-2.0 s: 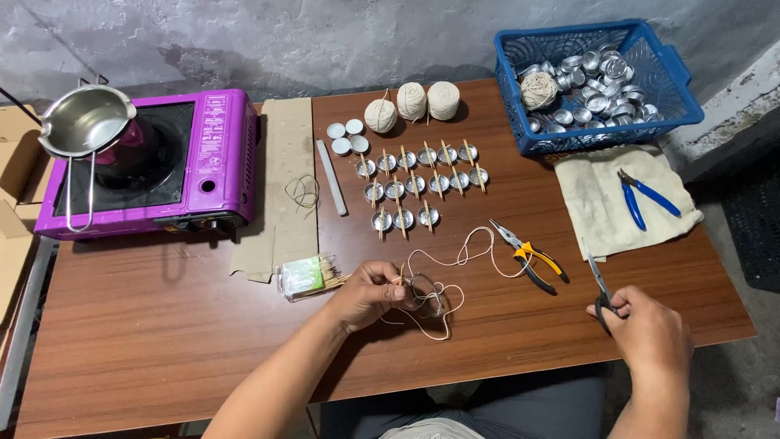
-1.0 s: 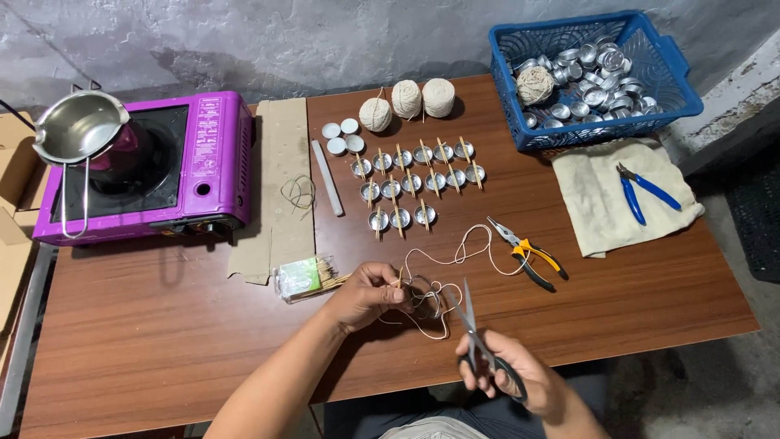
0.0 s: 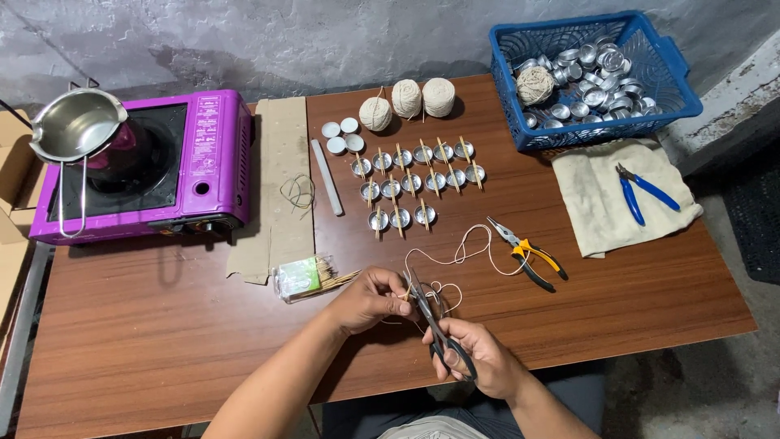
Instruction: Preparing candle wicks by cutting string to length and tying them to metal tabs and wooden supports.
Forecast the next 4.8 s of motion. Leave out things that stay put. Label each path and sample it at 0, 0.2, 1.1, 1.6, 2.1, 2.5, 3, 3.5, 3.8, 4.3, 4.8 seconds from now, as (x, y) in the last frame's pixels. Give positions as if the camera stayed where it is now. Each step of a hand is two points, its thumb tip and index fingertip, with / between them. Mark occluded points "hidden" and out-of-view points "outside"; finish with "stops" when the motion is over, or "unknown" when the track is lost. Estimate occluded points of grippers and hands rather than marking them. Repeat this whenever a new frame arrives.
black-handled scissors: (435, 327) (435, 327) (433, 327) (440, 325) (591, 275) (591, 280) stops
pair of wooden toothpicks tied with string: (406, 293) (407, 293) (407, 294) (407, 292) (399, 287) (416, 281) (422, 281) (423, 287) stops
left hand: (409, 309)/(403, 301) (409, 309)/(403, 300) (410, 311)/(405, 302) (407, 308)/(405, 299) (402, 306)/(399, 302) (415, 290)/(411, 288) (407, 290)/(405, 288) (411, 295)/(409, 295) (419, 293)/(418, 290) stops
right hand: (444, 352)/(425, 345) (444, 352)/(425, 345) (440, 352)/(425, 343) (435, 349)/(432, 340) (591, 298)/(603, 283) (594, 300)/(600, 298) (555, 280)/(557, 266) (431, 289)/(426, 286) stops

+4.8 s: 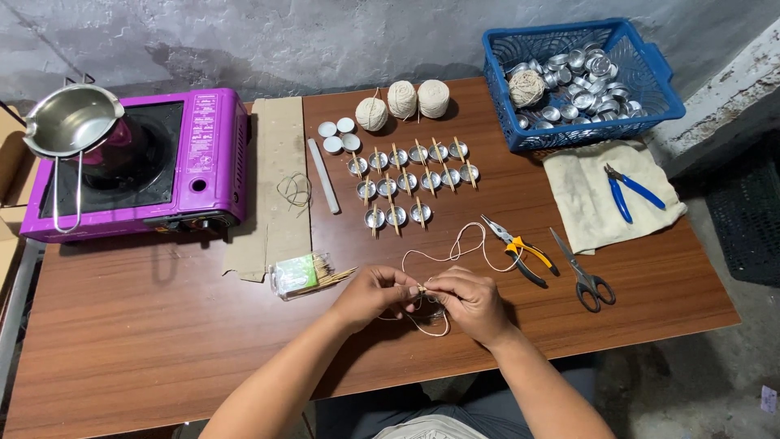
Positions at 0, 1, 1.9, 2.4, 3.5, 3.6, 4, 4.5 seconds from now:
left hand: (416, 293)/(417, 288) (418, 295)/(418, 289) (418, 302)/(420, 304) (418, 296)/(420, 304) (423, 287)/(417, 301) (423, 288)/(417, 301) (425, 290)/(423, 299) (428, 297)/(428, 305)

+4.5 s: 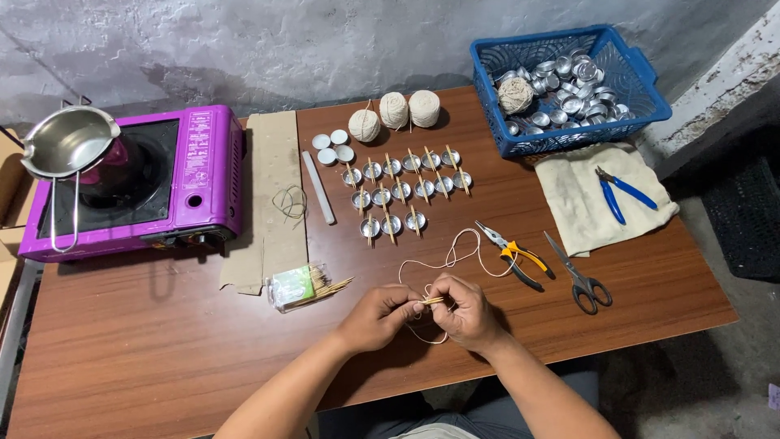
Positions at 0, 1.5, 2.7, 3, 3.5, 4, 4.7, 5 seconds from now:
pair of wooden toothpicks tied with string: (430, 300) (432, 294) (428, 302) (422, 308) (423, 310) (432, 332) (428, 301) (427, 295)
left hand: (423, 305)/(423, 313) (423, 317)/(434, 316) (422, 307)/(421, 298) (416, 308)/(417, 300) (412, 301)/(416, 294) (418, 318)/(421, 319) (413, 295)/(417, 290) (413, 291)/(416, 286)
right hand: (431, 301)/(430, 302) (438, 288)/(436, 290) (434, 301)/(435, 307) (427, 312)/(429, 318) (427, 313)/(428, 318) (429, 330)/(431, 332) (434, 307)/(428, 305) (432, 303)/(427, 293)

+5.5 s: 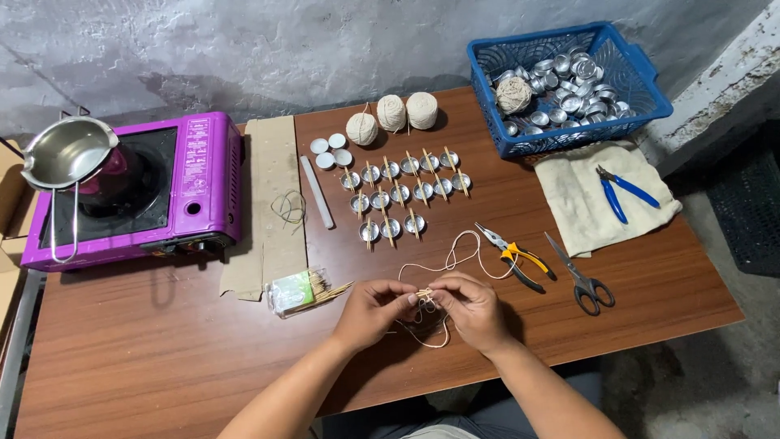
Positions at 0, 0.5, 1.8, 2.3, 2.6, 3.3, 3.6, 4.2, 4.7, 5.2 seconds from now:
yellow and black needle-nose pliers: (509, 251) (509, 251) (518, 244) (485, 307) (448, 309) (459, 294) (510, 266) (510, 259) stops
pair of wooden toothpicks tied with string: (424, 293) (424, 300) (404, 282) (397, 278) (397, 280) (396, 272) (392, 267) (408, 280) (414, 288) (413, 289)
left hand: (416, 298)/(415, 291) (420, 309)/(424, 303) (403, 288)/(408, 287) (394, 287)/(401, 288) (393, 290)/(399, 291) (390, 288)/(397, 289) (388, 278)/(393, 276) (403, 290)/(408, 288) (407, 299)/(411, 298) (405, 298)/(406, 299)
right hand: (432, 290)/(429, 289) (429, 295)/(426, 298) (526, 262)/(528, 236) (459, 323)/(454, 331) (441, 320)/(445, 325) (453, 300)/(471, 316) (508, 271)/(524, 275) (435, 289)/(429, 276) (412, 292)/(408, 287) (407, 292)/(406, 292)

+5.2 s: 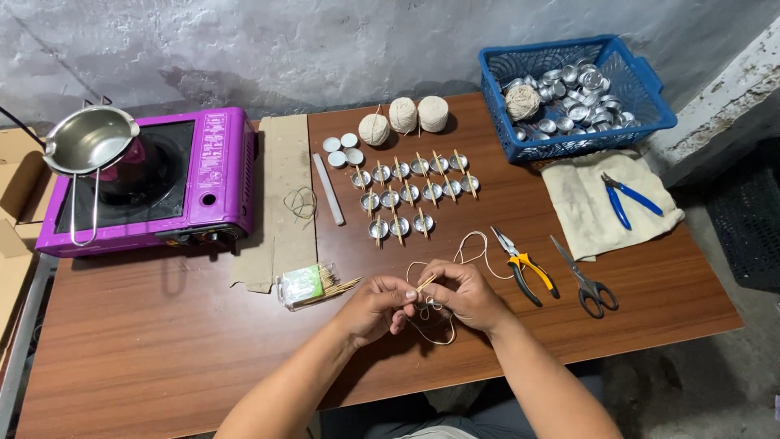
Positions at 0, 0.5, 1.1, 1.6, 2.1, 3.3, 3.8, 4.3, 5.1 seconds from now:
right hand: (419, 288)/(417, 288) (421, 290)/(419, 289) (421, 288)/(416, 289) (423, 289)/(420, 290) (430, 292)/(420, 278) (422, 288)/(418, 291) (421, 287)/(420, 290) (426, 284)/(428, 290) (517, 288)/(530, 252)

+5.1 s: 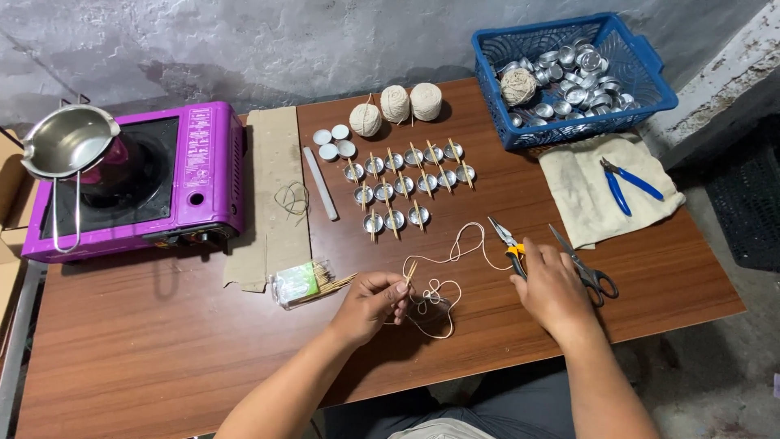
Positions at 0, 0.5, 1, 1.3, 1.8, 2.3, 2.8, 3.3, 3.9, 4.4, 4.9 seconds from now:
yellow and black needle-nose pliers: (516, 250) (493, 303) (460, 307) (454, 313) (452, 312) (452, 313) (454, 313) (455, 316) (456, 315) (460, 319) (462, 326)
pair of wooden toothpicks tied with string: (409, 273) (408, 273) (409, 277) (410, 278) (411, 279) (411, 280) (412, 280) (414, 281) (413, 282) (416, 285) (418, 293)
left hand: (408, 285)/(411, 293) (403, 288)/(410, 296) (405, 292)/(410, 300) (407, 292)/(415, 298) (407, 293)/(417, 300) (408, 292)/(417, 299) (408, 292)/(417, 299) (409, 293)/(414, 303) (409, 293)/(417, 301) (412, 297)/(417, 305) (417, 301)/(420, 311)
right hand: (515, 279)/(527, 241) (485, 343)/(479, 301) (459, 317)/(446, 306) (454, 323)/(439, 298) (449, 323)/(434, 300) (450, 324)/(436, 301) (453, 322)/(439, 300) (454, 326)/(440, 303) (455, 324)/(441, 302) (459, 327)/(446, 326) (465, 334)/(446, 336)

